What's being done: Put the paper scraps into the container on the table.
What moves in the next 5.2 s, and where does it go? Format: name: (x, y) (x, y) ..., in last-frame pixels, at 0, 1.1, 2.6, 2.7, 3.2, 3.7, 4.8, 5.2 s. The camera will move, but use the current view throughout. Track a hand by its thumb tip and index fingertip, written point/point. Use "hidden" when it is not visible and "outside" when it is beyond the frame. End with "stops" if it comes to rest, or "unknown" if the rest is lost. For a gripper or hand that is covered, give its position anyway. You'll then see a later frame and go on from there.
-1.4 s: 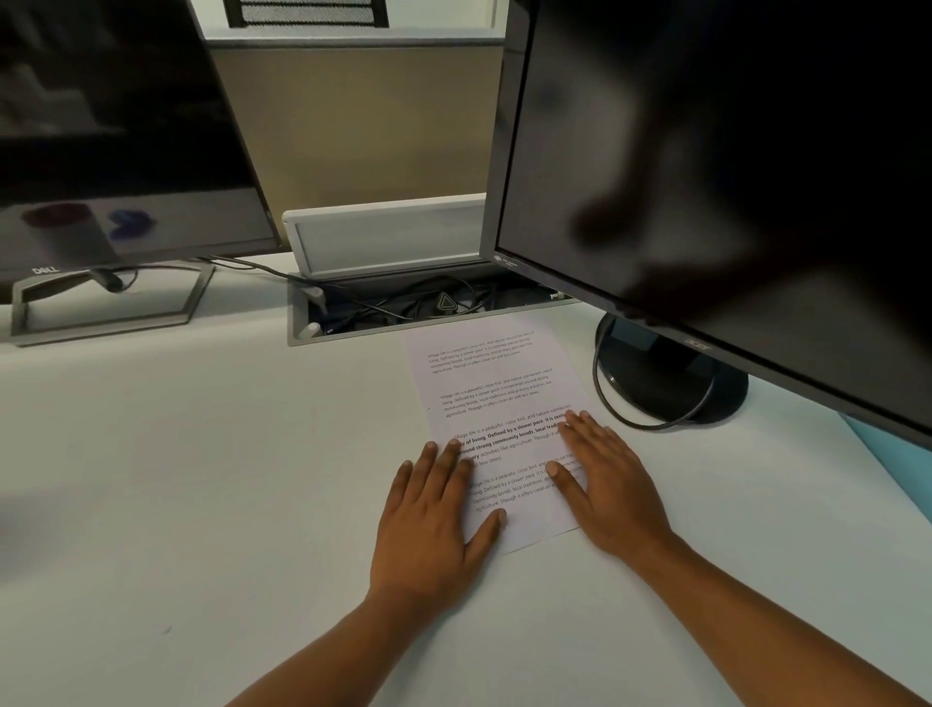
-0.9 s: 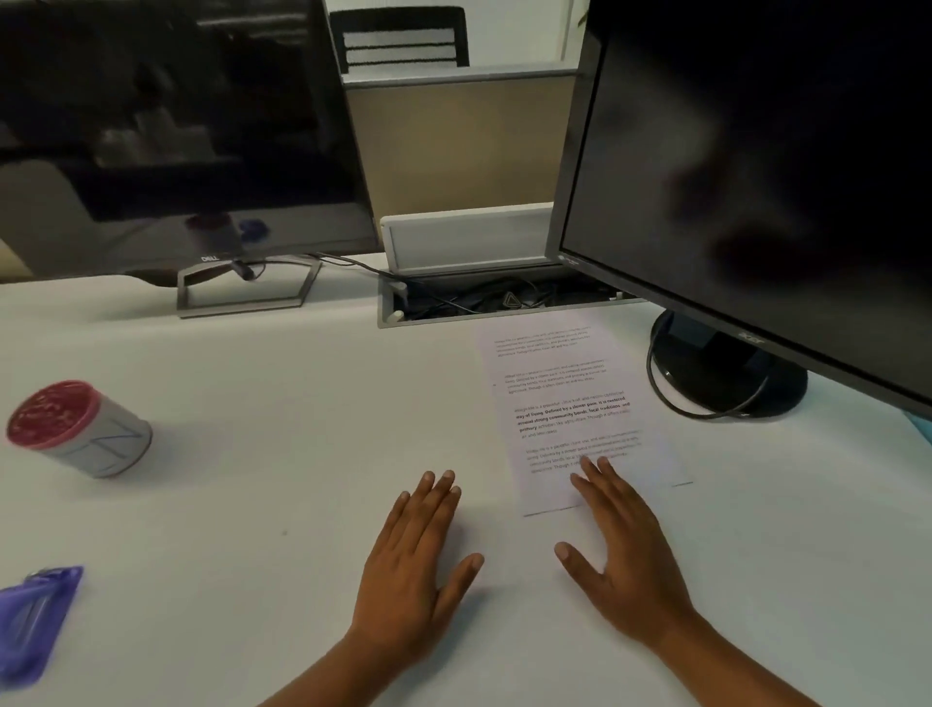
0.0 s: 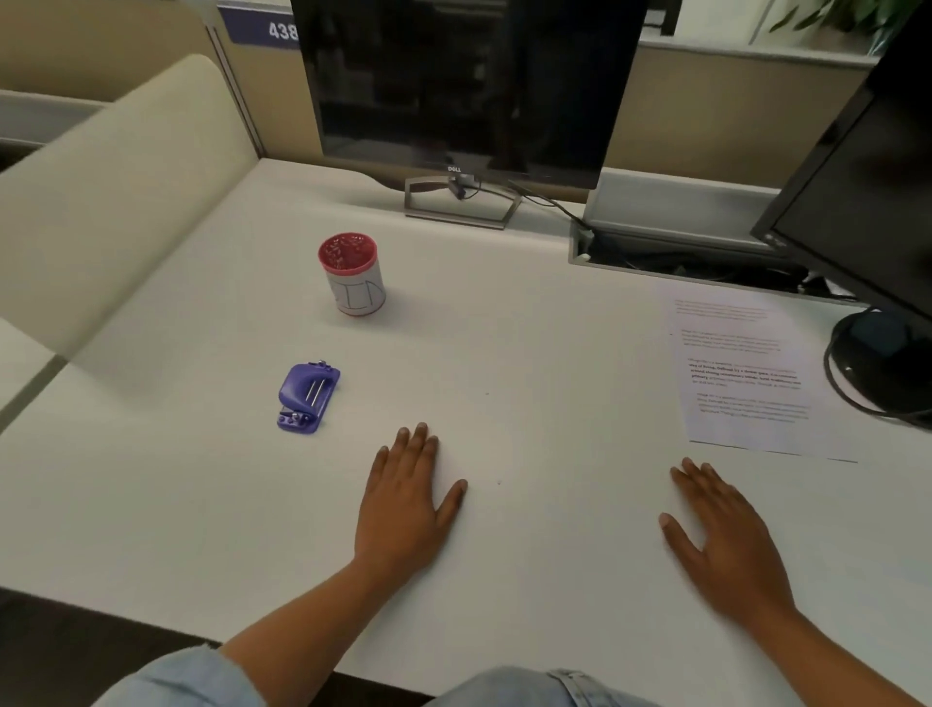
left hand: (457, 479)/(429, 437) (498, 473)/(499, 473) (422, 411)/(427, 414) (422, 410)/(426, 413) (426, 412)/(428, 415) (427, 412)/(427, 416) (327, 237)/(339, 232) (341, 243)/(341, 241)
right hand: (666, 518)/(677, 472) (673, 516)/(678, 475) (500, 388)/(493, 389) (497, 386)/(493, 392) (498, 384)/(496, 394) (500, 394)/(498, 398) (475, 341)/(476, 332) (384, 253)/(383, 249)

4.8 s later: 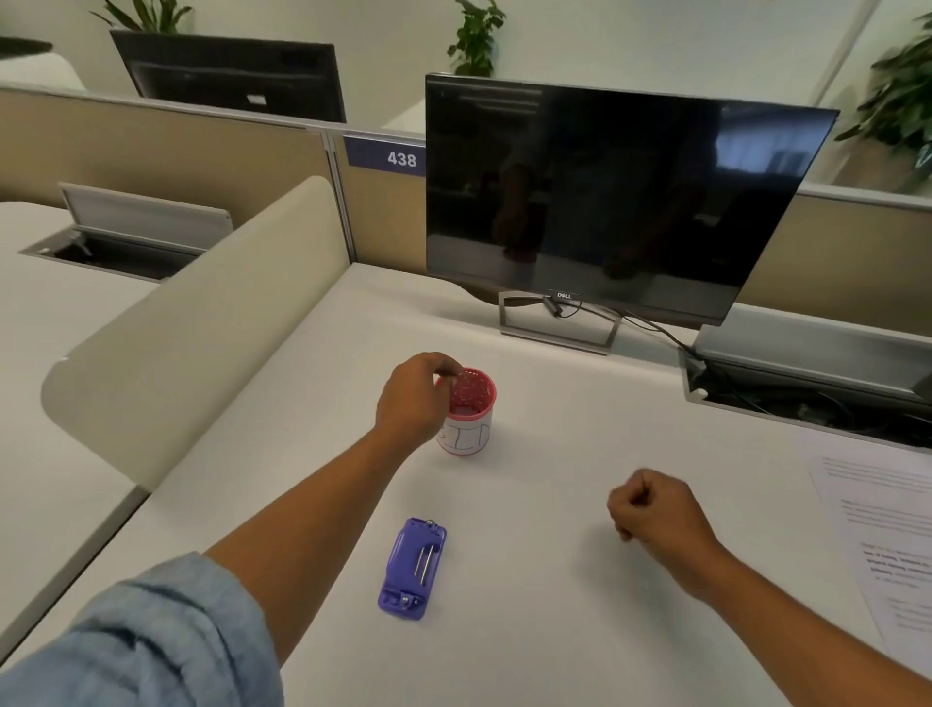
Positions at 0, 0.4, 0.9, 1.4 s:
left hand: (446, 378)/(458, 371) (460, 384)/(460, 382) (410, 413)/(401, 408) (407, 455)/(391, 444)
right hand: (617, 516)/(625, 512) (515, 405)/(517, 403) (495, 389)/(488, 392) (494, 377)/(479, 376)

